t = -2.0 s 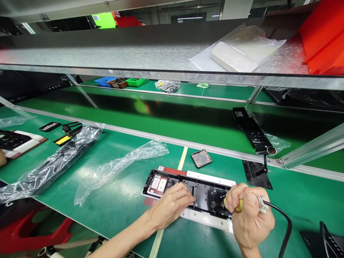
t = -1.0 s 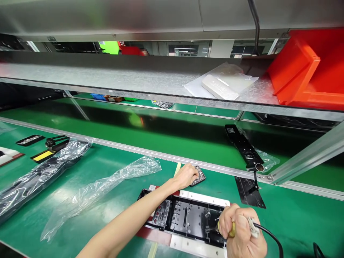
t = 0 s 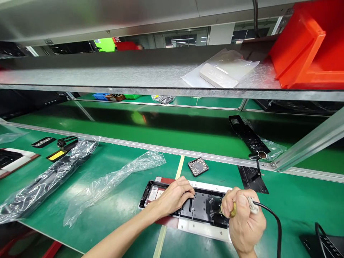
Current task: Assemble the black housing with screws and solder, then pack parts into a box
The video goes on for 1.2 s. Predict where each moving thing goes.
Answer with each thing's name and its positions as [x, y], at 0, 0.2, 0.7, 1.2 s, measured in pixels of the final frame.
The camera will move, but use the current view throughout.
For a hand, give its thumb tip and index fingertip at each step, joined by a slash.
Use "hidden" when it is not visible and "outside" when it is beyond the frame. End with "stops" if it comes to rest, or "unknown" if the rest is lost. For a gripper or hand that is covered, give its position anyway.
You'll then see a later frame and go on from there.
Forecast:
left hand: [193, 194]/[195, 198] [195, 194]/[196, 199] [192, 197]/[196, 197] [189, 200]/[194, 196]

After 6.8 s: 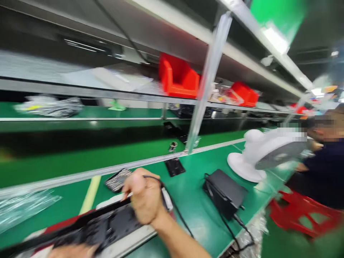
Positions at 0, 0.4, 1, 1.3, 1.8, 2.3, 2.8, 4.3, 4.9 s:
right hand: [130, 176]/[126, 199] [134, 168]/[123, 187] [126, 171]/[111, 178] [128, 171]/[112, 177] [125, 174]/[115, 188] [127, 173]/[125, 191] [127, 173]/[123, 190] [127, 174]/[116, 189] [127, 175]/[129, 192]

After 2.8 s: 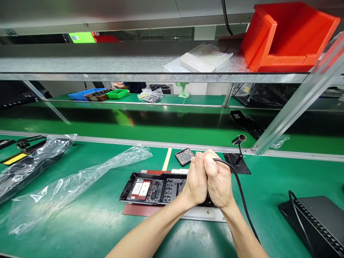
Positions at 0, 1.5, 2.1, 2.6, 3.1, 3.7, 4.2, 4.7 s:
right hand: [205, 158]/[199, 172] [204, 159]/[193, 169] [203, 160]/[203, 176] [204, 161]/[203, 175] [205, 160]/[199, 174] [205, 160]/[204, 177] [205, 161]/[200, 175] [204, 162]/[200, 175]

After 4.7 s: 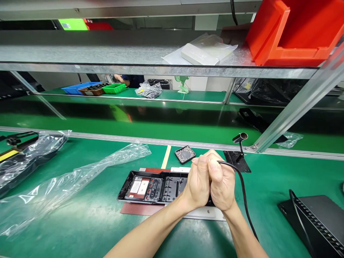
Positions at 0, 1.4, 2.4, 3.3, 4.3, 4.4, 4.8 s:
left hand: [203, 158]/[210, 174] [202, 159]/[210, 179] [175, 186]/[173, 170] stops
right hand: [207, 162]/[202, 176] [210, 159]/[193, 156] [218, 163]/[210, 178] [226, 164]/[214, 180] stops

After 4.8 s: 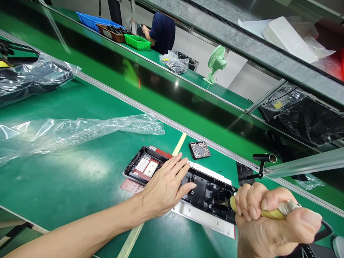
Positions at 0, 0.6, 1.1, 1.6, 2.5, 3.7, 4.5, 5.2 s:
right hand: [299, 204]/[266, 209] [295, 206]/[266, 211] [298, 207]/[265, 212] [299, 207]/[265, 212] [301, 207]/[265, 212] [299, 206]/[265, 212] [288, 202]/[264, 211] [288, 204]/[264, 212]

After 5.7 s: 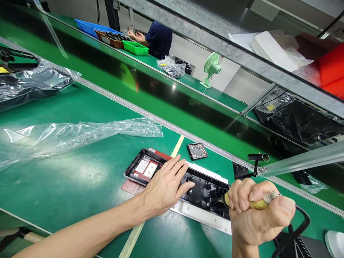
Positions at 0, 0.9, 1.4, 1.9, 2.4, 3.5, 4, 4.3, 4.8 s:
soldering iron with yellow handle: [248, 202] [247, 200] [247, 200] [250, 200] [252, 201] [253, 201] [251, 201] [265, 201] [255, 185]
right hand: [273, 192]/[253, 202] [271, 189]/[252, 199] [273, 189]/[253, 200] [274, 188]/[254, 199] [283, 189]/[258, 201] [279, 188]/[258, 201] [270, 190]/[257, 205] [295, 186]/[278, 201] [284, 169]/[271, 182]

